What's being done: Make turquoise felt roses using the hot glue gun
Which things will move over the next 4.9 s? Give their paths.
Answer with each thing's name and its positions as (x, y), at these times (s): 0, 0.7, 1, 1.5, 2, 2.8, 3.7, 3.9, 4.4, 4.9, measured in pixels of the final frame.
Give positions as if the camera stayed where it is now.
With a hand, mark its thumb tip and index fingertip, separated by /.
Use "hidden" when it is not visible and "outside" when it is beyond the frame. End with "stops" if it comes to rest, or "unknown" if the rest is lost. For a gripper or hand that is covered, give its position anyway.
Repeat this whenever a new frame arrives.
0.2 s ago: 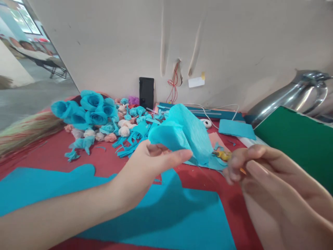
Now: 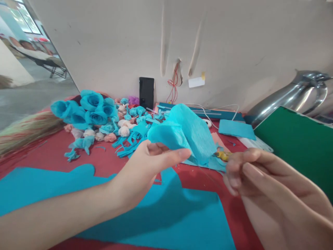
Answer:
turquoise felt rose on a thin stem: (181, 135) (177, 136) (177, 136) (182, 140) (183, 143) (183, 138) (188, 144) (183, 149) (184, 157) (188, 156)
left hand: (186, 147)/(173, 157) (189, 146)/(178, 159) (192, 148)/(170, 166) (201, 160)/(199, 162) (202, 159)/(194, 161) (193, 156)/(164, 164) (201, 165)/(188, 171) (205, 167)/(192, 176) (210, 174)/(177, 182) (204, 179)/(199, 185)
right hand: (240, 165)/(242, 170) (249, 148)/(230, 165) (221, 148)/(228, 165) (204, 177)/(198, 189) (203, 180)/(203, 189) (211, 173)/(205, 180) (195, 185)/(189, 197) (193, 185)/(192, 200) (198, 185)/(186, 193) (201, 179)/(193, 199)

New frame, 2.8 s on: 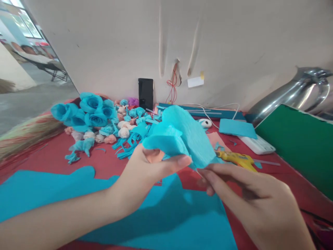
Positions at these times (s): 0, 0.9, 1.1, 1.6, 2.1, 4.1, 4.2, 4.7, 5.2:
turquoise felt rose on a thin stem: (180, 139) (185, 145) (180, 150) (181, 159) (185, 157) (202, 189) (200, 186) (194, 172) (192, 173)
left hand: (189, 158)/(160, 166) (197, 167)/(185, 173) (201, 169)/(189, 178) (206, 176)/(173, 185) (200, 182)/(194, 188) (213, 223)/(201, 189) (209, 220)/(204, 193) (210, 207)/(206, 182) (214, 212)/(203, 184)
right hand: (209, 174)/(203, 182) (193, 187)/(187, 199) (191, 186)/(190, 202) (195, 187)/(184, 195) (198, 181)/(190, 202) (204, 198)/(220, 226) (203, 200)/(218, 229) (201, 200)/(207, 217) (201, 196)/(198, 215)

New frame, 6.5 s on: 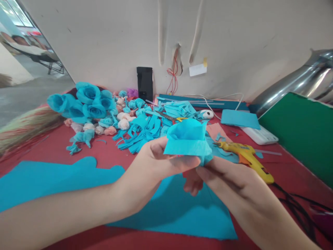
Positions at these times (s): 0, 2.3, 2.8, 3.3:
turquoise felt rose on a thin stem: (188, 142) (184, 167) (183, 156) (187, 151)
left hand: (204, 159)/(196, 169) (190, 174)/(196, 166) (195, 163)/(191, 156) (197, 156)/(190, 150)
right hand: (197, 167)/(191, 187) (209, 174)/(203, 180) (271, 144)/(269, 144) unknown

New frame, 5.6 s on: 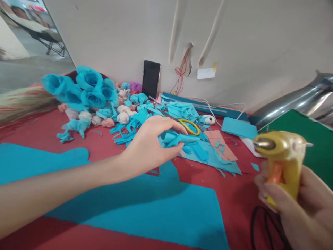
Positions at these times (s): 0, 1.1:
turquoise felt rose on a thin stem: (174, 140) (177, 148)
yellow hot glue gun: (284, 156) (259, 158)
left hand: (182, 143)/(184, 137) (184, 153)/(191, 147)
right hand: (257, 184)/(265, 181) (239, 176)/(257, 182)

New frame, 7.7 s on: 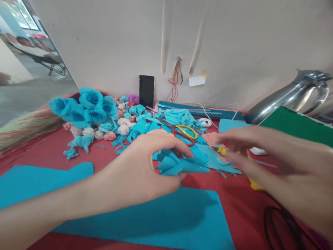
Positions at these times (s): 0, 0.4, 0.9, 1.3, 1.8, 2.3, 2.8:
turquoise felt rose on a thin stem: (180, 163) (181, 169) (181, 168) (182, 167) (181, 167) (178, 157) (192, 111)
left hand: (176, 174)/(189, 162) (180, 179)/(196, 168) (184, 178)/(196, 169) (188, 174)/(197, 167) (186, 177)/(192, 156) (185, 165)/(191, 147) (187, 132)/(181, 113)
right hand: (227, 150)/(221, 138) (212, 174)/(202, 169) (213, 171)/(201, 178) (211, 172)/(202, 173) (221, 175)/(199, 172) (212, 166)/(201, 167) (217, 141)/(205, 144)

